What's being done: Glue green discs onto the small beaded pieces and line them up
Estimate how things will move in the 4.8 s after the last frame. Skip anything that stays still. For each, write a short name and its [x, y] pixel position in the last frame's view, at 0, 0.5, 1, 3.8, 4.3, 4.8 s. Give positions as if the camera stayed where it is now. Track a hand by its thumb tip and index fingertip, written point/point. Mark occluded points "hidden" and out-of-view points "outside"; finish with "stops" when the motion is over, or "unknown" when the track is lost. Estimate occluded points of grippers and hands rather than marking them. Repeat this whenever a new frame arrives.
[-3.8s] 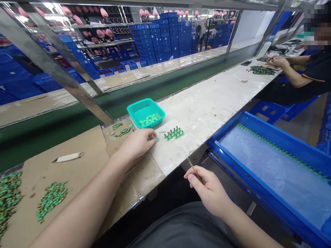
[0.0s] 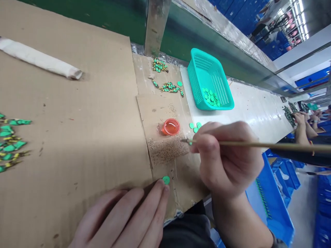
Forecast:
wooden glue applicator stick: [259, 145] [234, 227] [224, 220] [234, 212] [242, 211] [252, 191]
right hand: [189, 144]/[194, 154] [188, 198]/[183, 208] [182, 193]/[180, 204] [183, 198]/[184, 211] [188, 194]/[187, 205] [220, 186]/[211, 195]

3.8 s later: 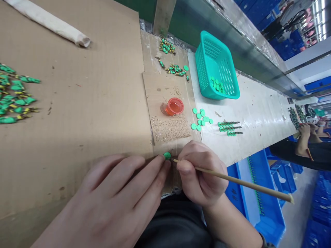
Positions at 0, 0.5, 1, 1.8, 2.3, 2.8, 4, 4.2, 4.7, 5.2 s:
wooden glue applicator stick: [230, 179] [238, 176] [250, 161] [193, 196] [201, 200] [197, 199] outside [262, 232] [223, 206] [235, 151]
green disc: [167, 156] [166, 155] [166, 154] [166, 165] [168, 169] [166, 168] [166, 162] stops
green and gold beaded piece: hidden hidden hidden hidden hidden hidden hidden [200, 247] [155, 185] [173, 165]
right hand: [181, 164]/[181, 179] [186, 161]/[184, 173] [219, 156]/[208, 167] [167, 179]/[169, 182] [179, 179]/[176, 184] [176, 181]/[175, 184] unknown

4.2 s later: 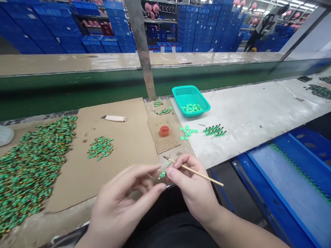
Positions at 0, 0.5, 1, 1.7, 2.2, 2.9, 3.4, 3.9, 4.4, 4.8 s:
wooden glue applicator stick: [193, 171] [189, 172] [193, 142] [195, 145] [197, 147] [188, 151] [187, 147] [187, 141] [185, 142] [185, 143]
green disc: [169, 164] [169, 164] [169, 164] [171, 164] [173, 164] [174, 166] [175, 167] [175, 165] [174, 165] [173, 170]
green and gold beaded piece: [162, 175] [151, 163] [168, 162] [171, 161] [173, 163] hidden hidden [174, 163] hidden hidden
left hand: [159, 182]/[160, 168] [150, 165]/[149, 164] [165, 164]/[169, 163] [169, 165]/[172, 162] [173, 165]/[174, 165] [173, 163]/[172, 165] stops
right hand: [164, 172]/[176, 170] [182, 163]/[181, 148] [188, 150]/[188, 146] [188, 153]/[187, 157] [182, 157]/[182, 161] [172, 161]/[169, 160] [175, 158]/[172, 159] [174, 155]/[176, 161] [172, 157]/[172, 161] [172, 156]/[176, 163]

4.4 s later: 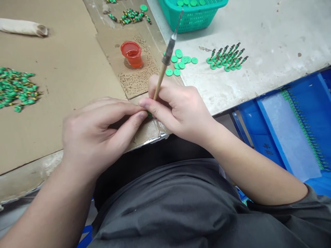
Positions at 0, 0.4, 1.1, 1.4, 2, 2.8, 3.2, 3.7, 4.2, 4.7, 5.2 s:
wooden glue applicator stick: [164, 68] [164, 70] [195, 88] [214, 81] [192, 80] [189, 86] [193, 88] [188, 97] [243, 86] [270, 103] [294, 110]
green disc: [149, 115] [143, 121] [118, 143] [157, 111] [166, 110] [164, 111] [163, 111] [163, 112] [163, 112] [187, 94] [228, 65]
green and gold beaded piece: hidden hidden [107, 125] [154, 107] [163, 109] [162, 110] [161, 111] [160, 112] [160, 112] [184, 90] [225, 60]
right hand: [137, 97]/[146, 109] [136, 95]/[150, 110] [163, 88]/[179, 113] [184, 81]/[188, 106] [160, 94]/[172, 112] [161, 94]/[174, 112] [158, 101]/[174, 116] [157, 105]/[172, 120] [203, 89]/[206, 108] [243, 101]/[239, 115] [272, 104]/[267, 116]

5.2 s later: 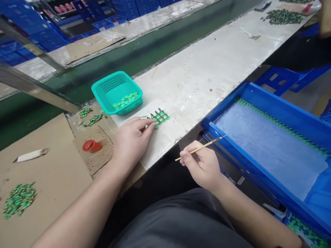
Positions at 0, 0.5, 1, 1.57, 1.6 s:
wooden glue applicator stick: [199, 148] [201, 143] [183, 145] [112, 205] [103, 211]
green disc: [137, 129] [137, 129] [124, 151] [104, 184] [102, 185]
left hand: [152, 123]/[154, 124] [112, 116]/[113, 118] [137, 128]/[137, 130] [93, 191]/[101, 186] [91, 193]/[99, 187]
right hand: [180, 152]/[182, 160] [190, 148]/[183, 155] [180, 155]/[170, 156] [113, 237]/[103, 183] [103, 244]/[97, 180]

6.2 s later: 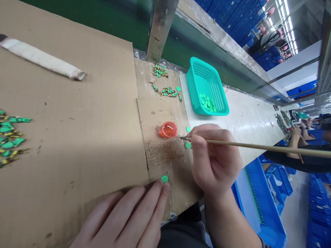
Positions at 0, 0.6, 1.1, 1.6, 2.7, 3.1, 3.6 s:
wooden glue applicator stick: [256, 145] [241, 219] [237, 211] [236, 209] [211, 107] [226, 110] [244, 204]
right hand: [191, 142]/[189, 146] [182, 190]/[180, 199] [180, 187]/[177, 199] [177, 188]/[176, 199] [179, 120]/[184, 137] [186, 123]/[187, 139] [185, 190]/[183, 201]

